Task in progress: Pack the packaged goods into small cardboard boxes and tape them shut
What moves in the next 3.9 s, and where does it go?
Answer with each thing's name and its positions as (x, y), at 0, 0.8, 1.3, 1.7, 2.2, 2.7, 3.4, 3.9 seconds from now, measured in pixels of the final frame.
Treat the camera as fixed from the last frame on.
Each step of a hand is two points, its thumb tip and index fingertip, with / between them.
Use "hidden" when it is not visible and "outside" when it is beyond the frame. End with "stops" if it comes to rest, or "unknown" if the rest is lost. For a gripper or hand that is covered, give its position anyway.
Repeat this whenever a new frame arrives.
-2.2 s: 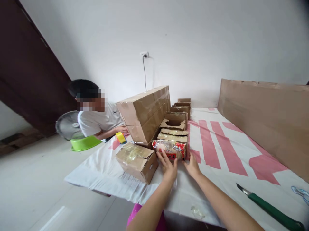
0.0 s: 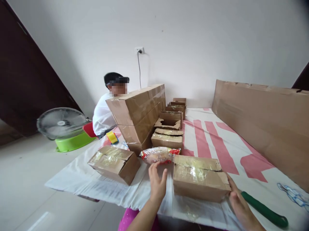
bread in clear and red wrapper: (159, 155) (162, 149) stops
green utility knife: (263, 209) (263, 209) (251, 198) (250, 189) (220, 182) (204, 176) (205, 173) (204, 173)
left hand: (164, 168)/(161, 161) (164, 158)/(163, 151) (179, 171)/(177, 165) (185, 179)/(181, 169) (186, 185)/(182, 171) stops

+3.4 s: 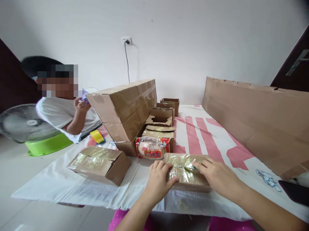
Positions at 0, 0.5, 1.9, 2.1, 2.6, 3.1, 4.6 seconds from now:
small taped cardboard box: (189, 172) (190, 172) (193, 178) (194, 180) (191, 181) (193, 178) (193, 175)
green utility knife: (195, 168) (195, 168) (209, 175) (213, 173) (188, 175) (187, 175) (232, 187)
left hand: (177, 178)/(174, 167) (177, 180)/(175, 169) (175, 188)/(173, 175) (175, 189)/(173, 176) (173, 189)/(172, 179) (172, 188)/(174, 180) (178, 181)/(184, 181)
right hand: (209, 170)/(193, 163) (205, 168)/(192, 164) (217, 175)/(204, 171) (220, 173)/(209, 170) (196, 177)/(185, 170) (201, 182)/(186, 170) (224, 170)/(221, 166)

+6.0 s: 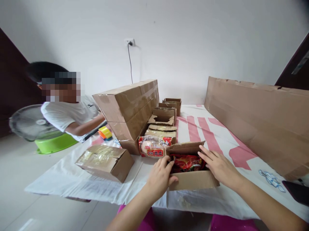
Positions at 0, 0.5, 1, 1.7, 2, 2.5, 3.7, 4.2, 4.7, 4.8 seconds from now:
small taped cardboard box: (191, 168) (191, 167) (191, 167) (191, 168) (194, 169) (194, 169) (194, 169) (192, 164) (178, 166) (179, 167)
red snack packet: (187, 163) (187, 163) (187, 163) (185, 163) (198, 161) (196, 117) (255, 152) (231, 179) (196, 217) (197, 217)
left hand: (176, 179)/(174, 162) (176, 180)/(172, 156) (177, 182)/(170, 149) (175, 179)/(172, 146) (183, 165)/(178, 145) (184, 119)/(179, 115) (155, 157)/(154, 151) (175, 175)/(172, 162) (162, 172)/(164, 165) (163, 172)/(164, 166)
right hand: (210, 161)/(198, 153) (205, 155)/(200, 148) unknown

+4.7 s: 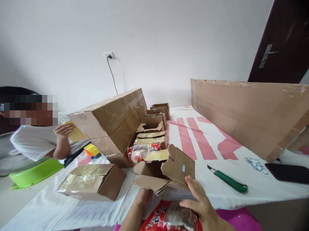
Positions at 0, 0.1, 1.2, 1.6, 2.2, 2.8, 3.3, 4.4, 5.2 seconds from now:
small taped cardboard box: (167, 171) (167, 171) (180, 164) (177, 166) (175, 164) (172, 162) (169, 165) (166, 165) (170, 165)
red snack packet: (172, 218) (173, 218) (181, 186) (178, 184) (176, 188) stops
small white and blue sticker: (183, 168) (183, 168) (183, 168) (183, 168) (183, 168) (183, 168) (188, 158) (259, 163) hidden
left hand: (153, 180)/(155, 173) (154, 180)/(156, 173) (169, 189)/(154, 169) unknown
right hand: (184, 220)/(181, 206) (184, 218)/(181, 204) (192, 187)/(196, 177) (189, 187)/(195, 173) (201, 164)/(198, 162) (191, 161)/(189, 154) (187, 160)/(188, 156) (254, 158)/(255, 157) (240, 152)/(242, 148)

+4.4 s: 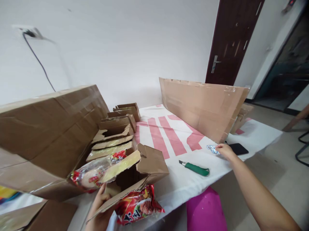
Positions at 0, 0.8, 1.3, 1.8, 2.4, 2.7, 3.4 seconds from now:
small taped cardboard box: (133, 176) (137, 175) (139, 175) (130, 181) (110, 191) (109, 187) (118, 155)
red snack packet: (138, 205) (138, 205) (130, 213) (127, 214) (116, 218) (116, 211) (123, 168)
right hand: (212, 145)/(213, 144) (203, 143)/(204, 139) (162, 183)/(160, 152) (153, 187)/(148, 171) (151, 201)/(147, 177) (138, 203)/(137, 176) (136, 167)/(138, 157)

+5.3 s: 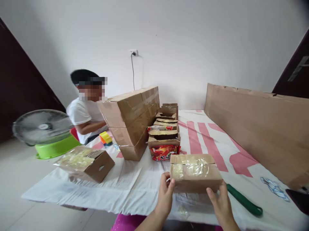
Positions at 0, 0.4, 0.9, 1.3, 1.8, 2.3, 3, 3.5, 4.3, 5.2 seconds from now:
small taped cardboard box: (195, 173) (196, 173) (196, 173) (196, 173) (197, 174) (195, 175) (195, 175) (198, 175) (200, 181) (197, 177)
green utility knife: (243, 199) (243, 199) (243, 199) (233, 189) (224, 171) (208, 170) (220, 173) (233, 173) (238, 175) hidden
left hand: (173, 178)/(174, 177) (175, 173)/(173, 167) (177, 171)/(174, 164) (177, 172)/(174, 165) (178, 176)/(177, 166) (177, 179)/(177, 170) (177, 178)/(177, 169) (176, 179)/(180, 166) (184, 198)/(185, 199) (185, 194)/(186, 179)
right hand: (209, 187)/(217, 175) (209, 188)/(217, 177) (219, 187)/(218, 179) (236, 192)/(233, 185) (229, 174)/(222, 165) (211, 175)/(195, 168) (214, 174)/(199, 168) (241, 179)/(220, 170) (235, 176)/(231, 171) (210, 185)/(204, 181)

